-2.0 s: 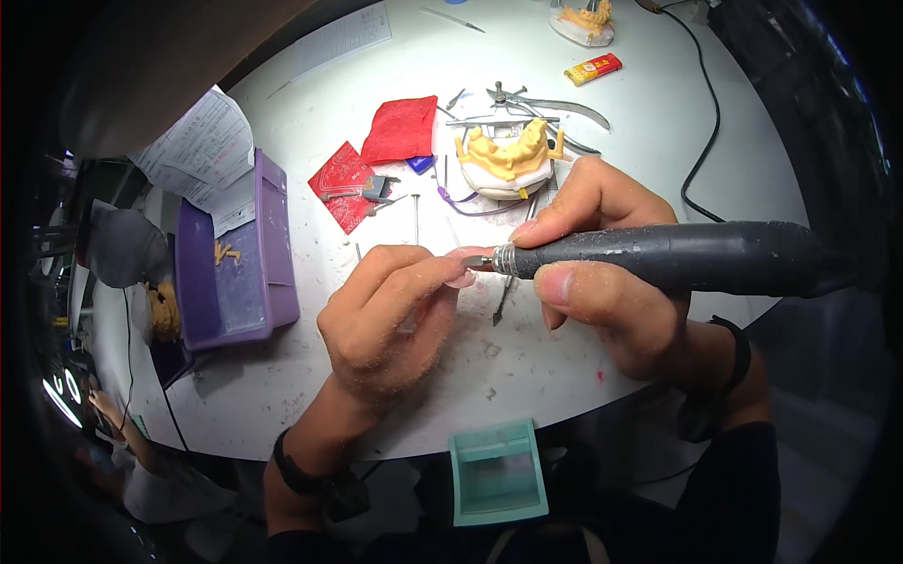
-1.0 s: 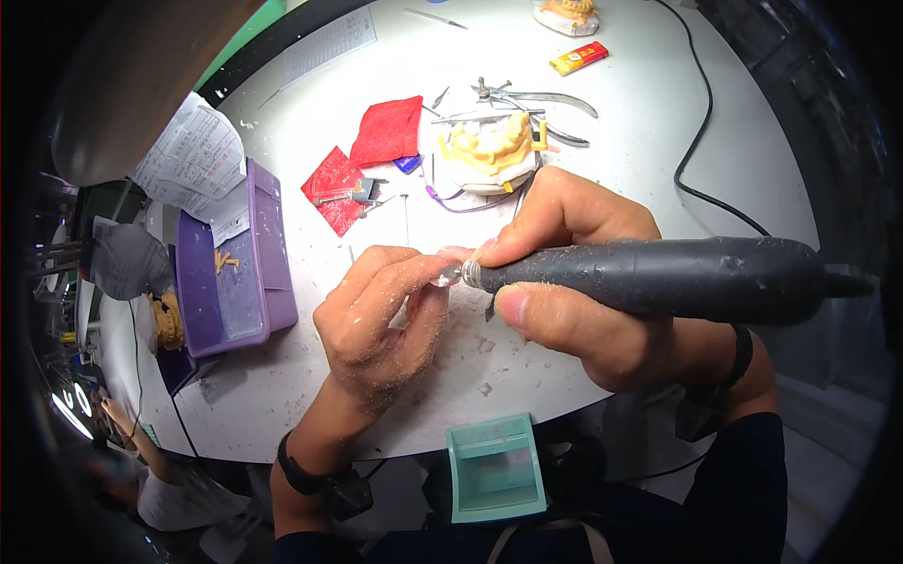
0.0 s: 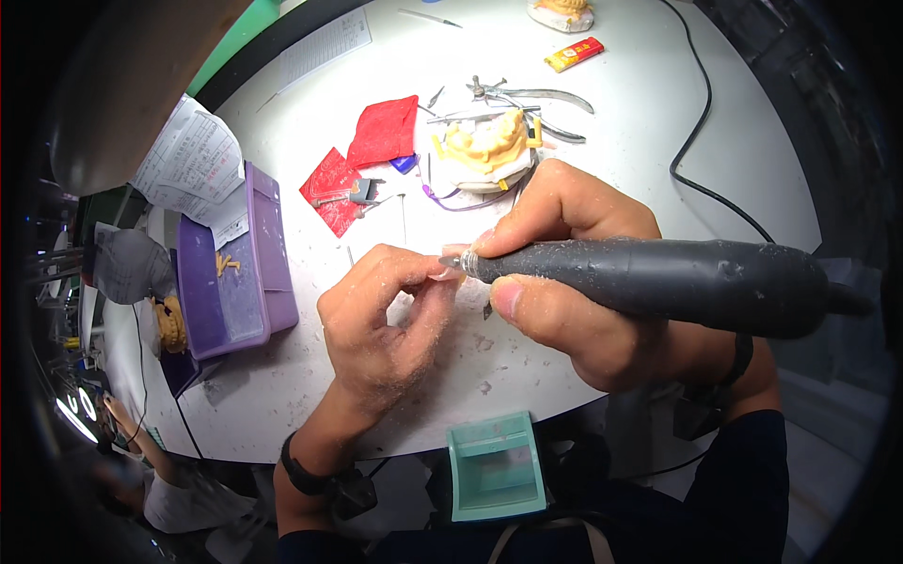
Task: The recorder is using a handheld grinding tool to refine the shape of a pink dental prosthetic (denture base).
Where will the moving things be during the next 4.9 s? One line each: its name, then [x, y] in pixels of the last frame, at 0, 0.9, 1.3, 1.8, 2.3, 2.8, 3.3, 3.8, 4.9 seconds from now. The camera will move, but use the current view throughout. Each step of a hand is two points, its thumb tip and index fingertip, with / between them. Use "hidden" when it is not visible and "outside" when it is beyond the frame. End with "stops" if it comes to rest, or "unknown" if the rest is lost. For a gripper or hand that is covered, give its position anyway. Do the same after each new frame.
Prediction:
black handheld rotary grinder: [646, 279] [617, 350] [568, 401] [636, 283] [640, 269] [589, 369] [561, 286] [553, 347] [519, 344]
pink partial denture: [449, 276] [460, 297] [449, 296] [449, 281] [450, 276] [457, 307] [431, 320] [428, 344] [439, 266]
left hand: [441, 281]/[443, 267] [448, 300]/[450, 280] [439, 305]/[442, 282] [417, 282]/[425, 256] [441, 288]/[447, 272] [448, 302]/[448, 279] [447, 323]/[416, 310] [441, 351]/[395, 327] [448, 310]/[456, 240]
right hand: [519, 307]/[499, 262] [504, 322]/[484, 261] [484, 349]/[464, 323] [537, 315]/[533, 253] [526, 298]/[504, 253] [507, 339]/[483, 284] [470, 308]/[488, 208] [485, 351]/[520, 310] [462, 335]/[469, 275]

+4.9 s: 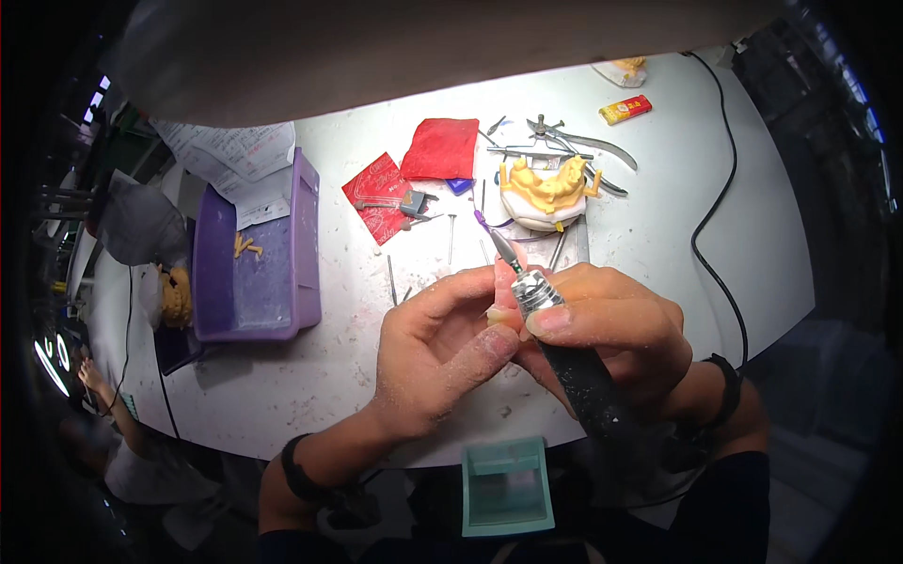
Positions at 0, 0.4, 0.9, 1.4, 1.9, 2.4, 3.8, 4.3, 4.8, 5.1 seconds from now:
black handheld rotary grinder: [578, 374] [637, 432] [630, 449] [622, 442] [617, 448] [608, 448] [657, 270] [628, 406] [619, 406] [613, 415]
pink partial denture: [504, 293] [509, 317] [511, 326] [509, 330] [505, 328] [507, 332] [502, 299] [484, 303] stops
left hand: [502, 336]/[511, 270] [478, 356]/[524, 305] [486, 363]/[527, 316] [486, 361]/[525, 309] [481, 351]/[533, 312] [479, 358]/[521, 320] [493, 346]/[462, 254] [478, 350]/[436, 271] [476, 350]/[433, 265] [481, 357]/[436, 285]
right hand: [513, 360]/[561, 310] [568, 414]/[600, 386] [557, 419]/[584, 396] [560, 394]/[577, 386] [548, 419]/[561, 396] [552, 402]/[559, 394] [571, 278]/[578, 200] [571, 400]/[598, 347] [558, 394]/[570, 358] [562, 392]/[577, 363]

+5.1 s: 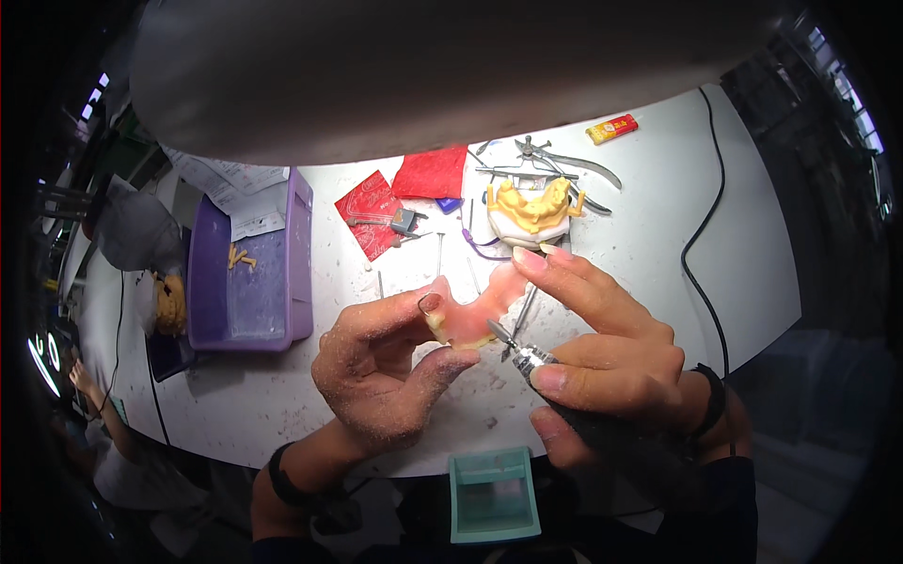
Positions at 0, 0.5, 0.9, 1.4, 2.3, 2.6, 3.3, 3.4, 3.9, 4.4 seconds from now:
black handheld rotary grinder: [593, 423] [591, 417] [633, 321] [597, 336] [593, 393] [586, 416] [577, 412] [576, 424] [586, 402] [576, 412]
pink partial denture: [471, 319] [475, 324] [481, 321] [475, 300] [461, 304] [456, 308] [453, 304] [451, 306] [455, 306] [462, 293]
left hand: [470, 369]/[428, 300] [478, 366]/[430, 313] [469, 359]/[432, 316] [452, 326]/[433, 274] [455, 300]/[452, 259] [453, 303]/[447, 268] [454, 301]/[455, 270] [448, 302]/[455, 272] [452, 303]/[458, 272] [448, 289]/[455, 269]
right hand: [545, 402]/[557, 374] [543, 385]/[552, 361] [551, 333]/[594, 262] [516, 328]/[534, 256] [524, 381]/[518, 353] [517, 395]/[505, 374] [509, 379]/[503, 368] [508, 384]/[500, 378] [512, 380]/[502, 365] [510, 377]/[497, 359]

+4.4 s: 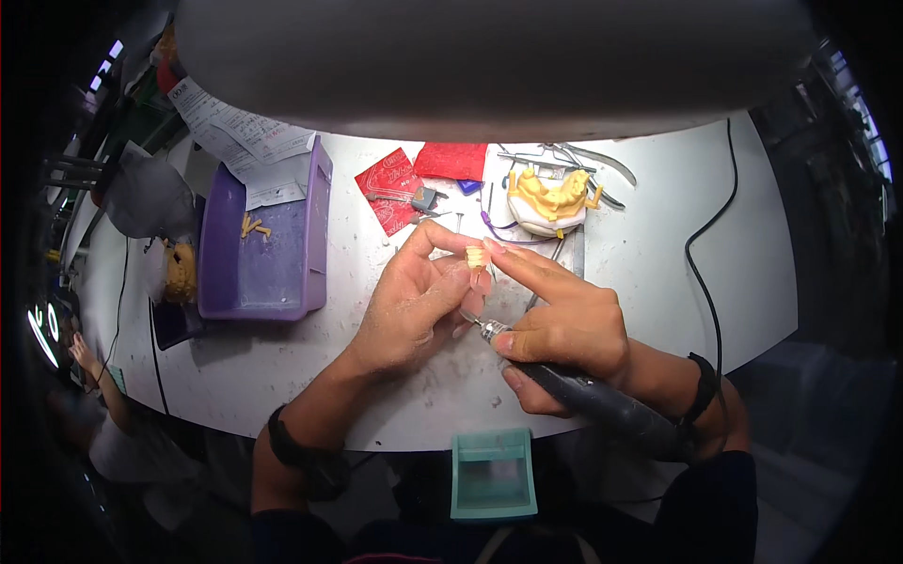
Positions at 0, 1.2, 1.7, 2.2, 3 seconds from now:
black handheld rotary grinder: [581, 395] [580, 377] [597, 322] [630, 297] [609, 383]
pink partial denture: [478, 274] [478, 272] [478, 287] [492, 287] [487, 288]
left hand: [466, 269]/[473, 250] [466, 269]/[474, 250] [465, 281]/[466, 270] [477, 312]/[482, 262] [475, 316]/[473, 275]
right hand: [521, 358]/[511, 339] [526, 369]/[511, 344] [524, 301]/[542, 237] [561, 288]/[583, 229] [556, 356]/[568, 318]

